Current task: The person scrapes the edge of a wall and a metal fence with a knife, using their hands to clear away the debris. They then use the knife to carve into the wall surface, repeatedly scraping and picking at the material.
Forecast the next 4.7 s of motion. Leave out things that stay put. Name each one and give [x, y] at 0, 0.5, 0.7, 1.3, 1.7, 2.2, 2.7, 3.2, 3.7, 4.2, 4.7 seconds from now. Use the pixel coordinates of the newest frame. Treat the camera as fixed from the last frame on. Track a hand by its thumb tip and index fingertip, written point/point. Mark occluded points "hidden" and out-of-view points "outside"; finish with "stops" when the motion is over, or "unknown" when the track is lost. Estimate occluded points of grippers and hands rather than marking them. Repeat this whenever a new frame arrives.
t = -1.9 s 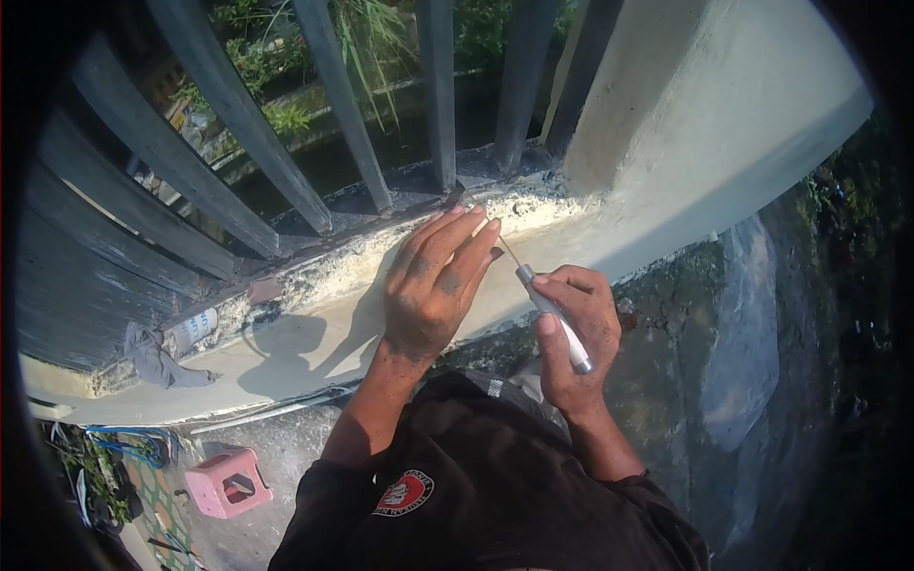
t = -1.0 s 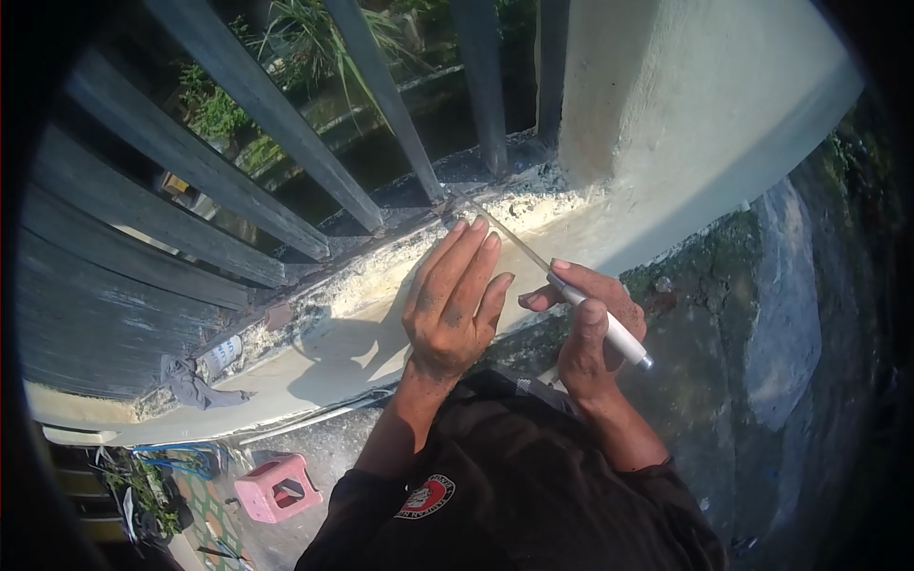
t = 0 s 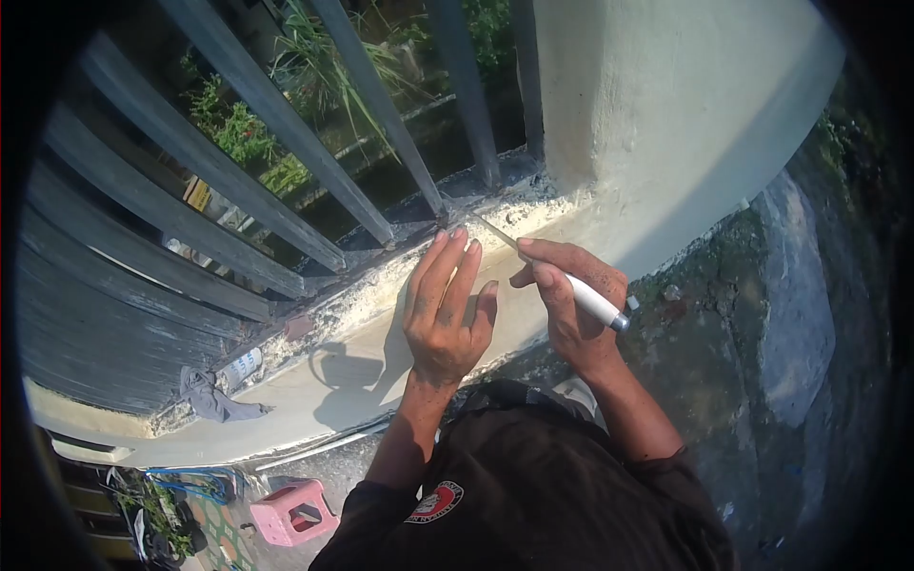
knife with white handle: [538, 264] [531, 261] [527, 268] [511, 263] [522, 273] [518, 279] [516, 281] [510, 292] [505, 288] [521, 265] [526, 268]
left hand: [485, 285]/[480, 246] [482, 291]/[475, 253] [483, 294]/[475, 257] [458, 307]/[439, 274] [488, 296]/[466, 253] [498, 285]/[468, 234] [483, 292]/[470, 238] [478, 265]/[481, 238] [470, 271]/[470, 249] [478, 253]/[483, 228] [481, 264]/[484, 237]
right hand: [521, 269]/[521, 247] [495, 282]/[514, 238] [492, 293]/[510, 253] [502, 257]/[501, 236] [515, 277]/[516, 252] [517, 287]/[518, 266] [517, 293]/[513, 270] [478, 317]/[495, 281] [485, 288]/[493, 286] [499, 258]/[507, 260] [519, 261]/[515, 266]

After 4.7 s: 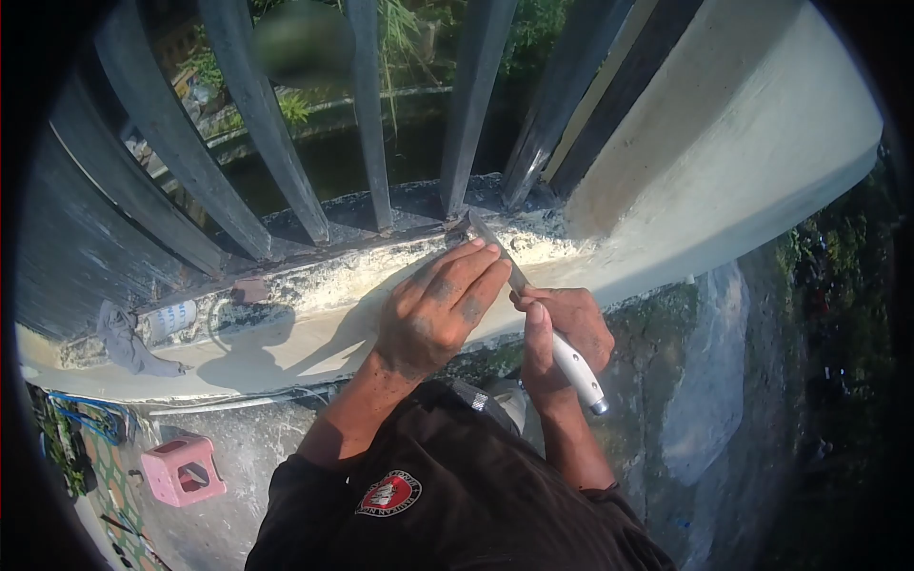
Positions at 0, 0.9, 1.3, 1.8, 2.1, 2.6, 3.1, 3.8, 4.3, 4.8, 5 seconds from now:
knife with white handle: [534, 304] [544, 278] [535, 292] [527, 305] [516, 300] [513, 296] [520, 308] [525, 294] [520, 293] [523, 296] [524, 315]
left hand: [482, 283]/[501, 260] [487, 257]/[503, 235] [501, 295]/[498, 243] [484, 286]/[501, 248] [477, 285]/[489, 246] [471, 273]/[478, 226] [470, 295]/[487, 241] [459, 293]/[488, 231] [470, 289]/[480, 234] [477, 294]/[493, 232] [479, 306]/[494, 245]
right hand: [535, 297]/[525, 299] [547, 260]/[536, 257] [535, 279]/[525, 267] [498, 295]/[509, 281] [491, 285]/[494, 271] [496, 278]/[493, 266] [498, 286]/[500, 280] [503, 275]/[512, 271] [492, 279]/[503, 266] [504, 281]/[507, 266] [505, 293]/[509, 286]

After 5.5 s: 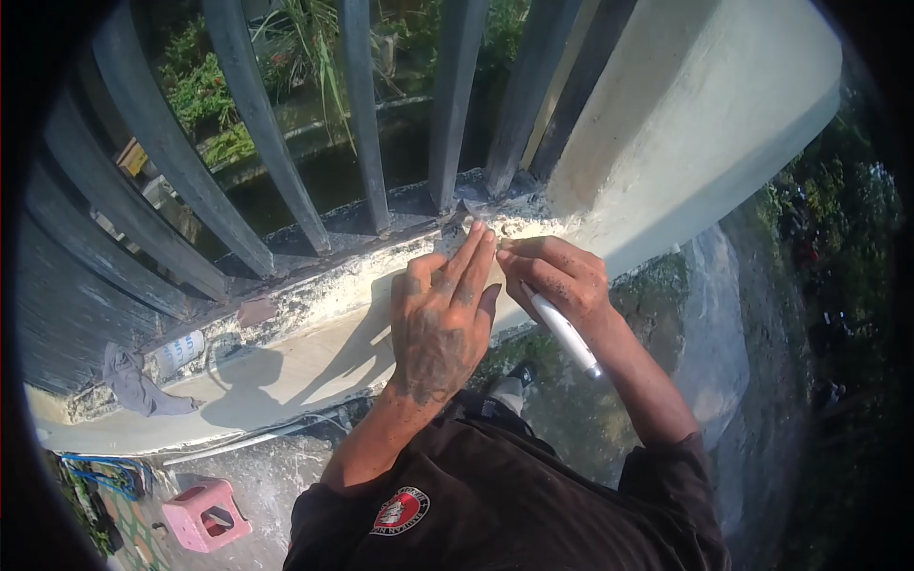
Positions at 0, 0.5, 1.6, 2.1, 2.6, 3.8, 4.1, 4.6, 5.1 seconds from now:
knife with white handle: [527, 287] [515, 252] [510, 283] [517, 284] [507, 259] [496, 258] [504, 283] [513, 264] [504, 293]
left hand: [482, 298]/[489, 235] [482, 264]/[483, 203] [480, 270]/[485, 216] [490, 273]/[493, 215] [488, 262]/[478, 206] [477, 260]/[469, 195] [489, 283]/[481, 221] [486, 267]/[485, 199] [483, 293]/[473, 224]
right hand: [506, 272]/[507, 260] [499, 254]/[501, 235] [498, 267]/[501, 245] [507, 274]/[511, 254] [500, 258]/[501, 239] [493, 249]/[491, 228] [499, 276]/[498, 255] [504, 255]/[504, 234] [500, 286]/[496, 272]

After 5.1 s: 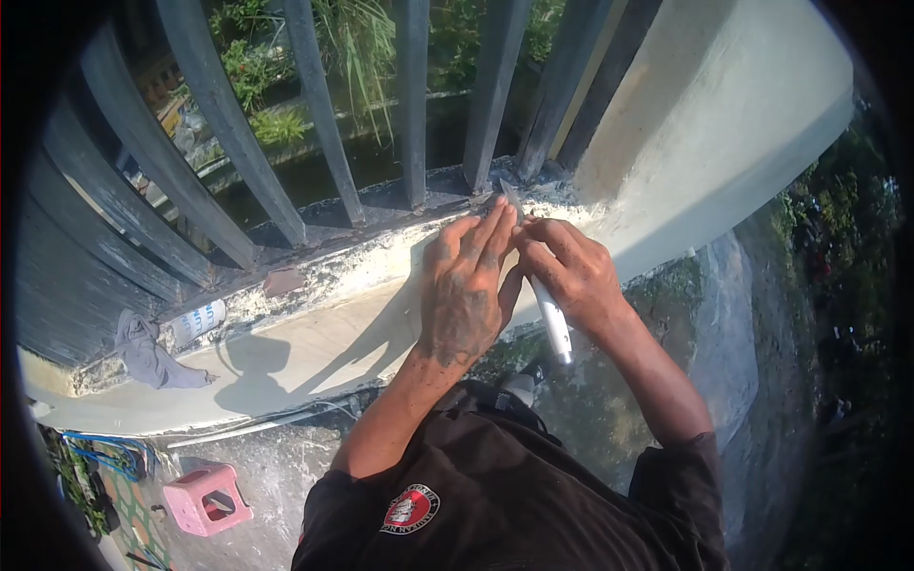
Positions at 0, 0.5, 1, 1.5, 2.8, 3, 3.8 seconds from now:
knife with white handle: [533, 271] [556, 258] [549, 251] [560, 251] [552, 267] stops
left hand: [511, 272]/[506, 203] [532, 266]/[523, 201] [501, 278]/[495, 221] [498, 280]/[496, 228] [515, 276]/[520, 206] [525, 271]/[530, 204] [524, 269]/[522, 202]
right hand: [529, 266]/[527, 250] [535, 245]/[536, 226] [530, 228]/[534, 223] [540, 228]/[543, 221] [533, 261]/[537, 238] stops

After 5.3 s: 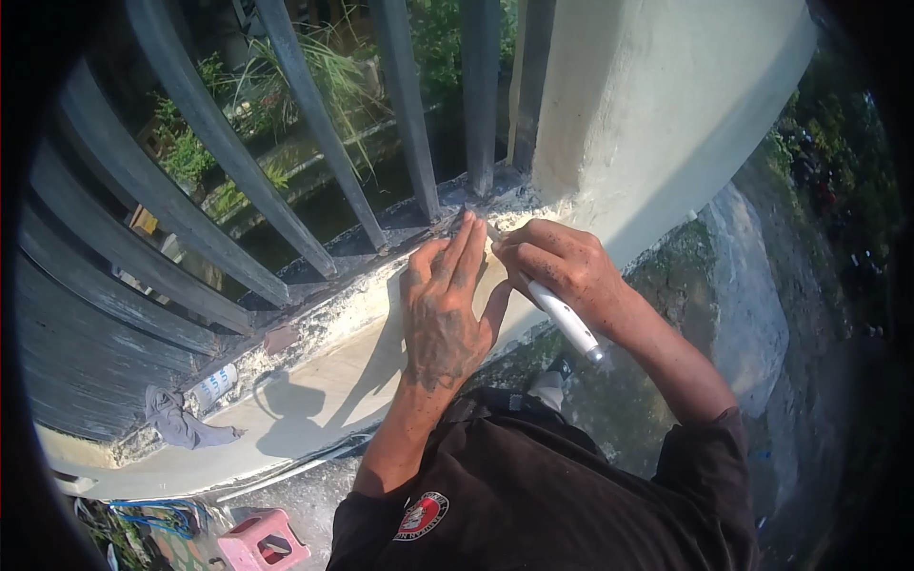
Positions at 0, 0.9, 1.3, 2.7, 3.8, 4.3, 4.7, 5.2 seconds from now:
knife with white handle: [528, 283] [509, 289] [522, 283] [530, 267] [517, 274] [503, 278] [514, 270] [547, 248]
left hand: [500, 289]/[480, 219] [486, 291]/[455, 225] [492, 292]/[466, 223] [501, 273]/[474, 203] [495, 281]/[464, 217] [483, 271]/[461, 203] [493, 281]/[471, 222] [466, 287]/[430, 233]
right hand: [513, 274]/[510, 255] [499, 287]/[491, 268] [506, 280]/[502, 261] [517, 266]/[511, 246] [504, 265]/[501, 250] [498, 265]/[493, 250] [508, 265]/[504, 250] [521, 228]/[520, 221]

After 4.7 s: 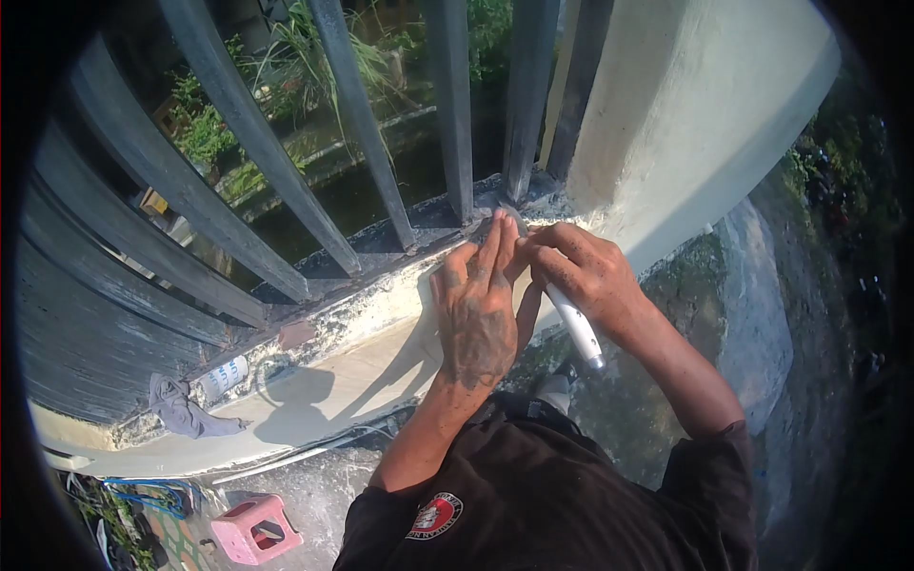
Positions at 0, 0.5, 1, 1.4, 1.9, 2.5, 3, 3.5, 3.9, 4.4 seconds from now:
knife with white handle: [546, 280] [583, 261] [560, 263] [559, 262] [568, 260] [579, 276] [586, 273] [569, 286] [556, 294] [551, 296]
left hand: [522, 288]/[505, 227] [495, 293]/[464, 236] [473, 304]/[440, 259] [465, 316]/[431, 273] [486, 313]/[459, 269] [525, 298]/[508, 251] [573, 281]/[544, 257] [634, 314]/[607, 298] [577, 331]/[578, 306] [576, 324]/[577, 299]
right hand: [539, 274]/[538, 259] [557, 239]/[558, 232] [535, 242]/[541, 243] [534, 242]/[536, 242] [536, 240]/[539, 234] [549, 265]/[556, 251] [555, 268]/[552, 243] [535, 287]/[537, 261] [549, 261]/[540, 237] [532, 259]/[522, 245]

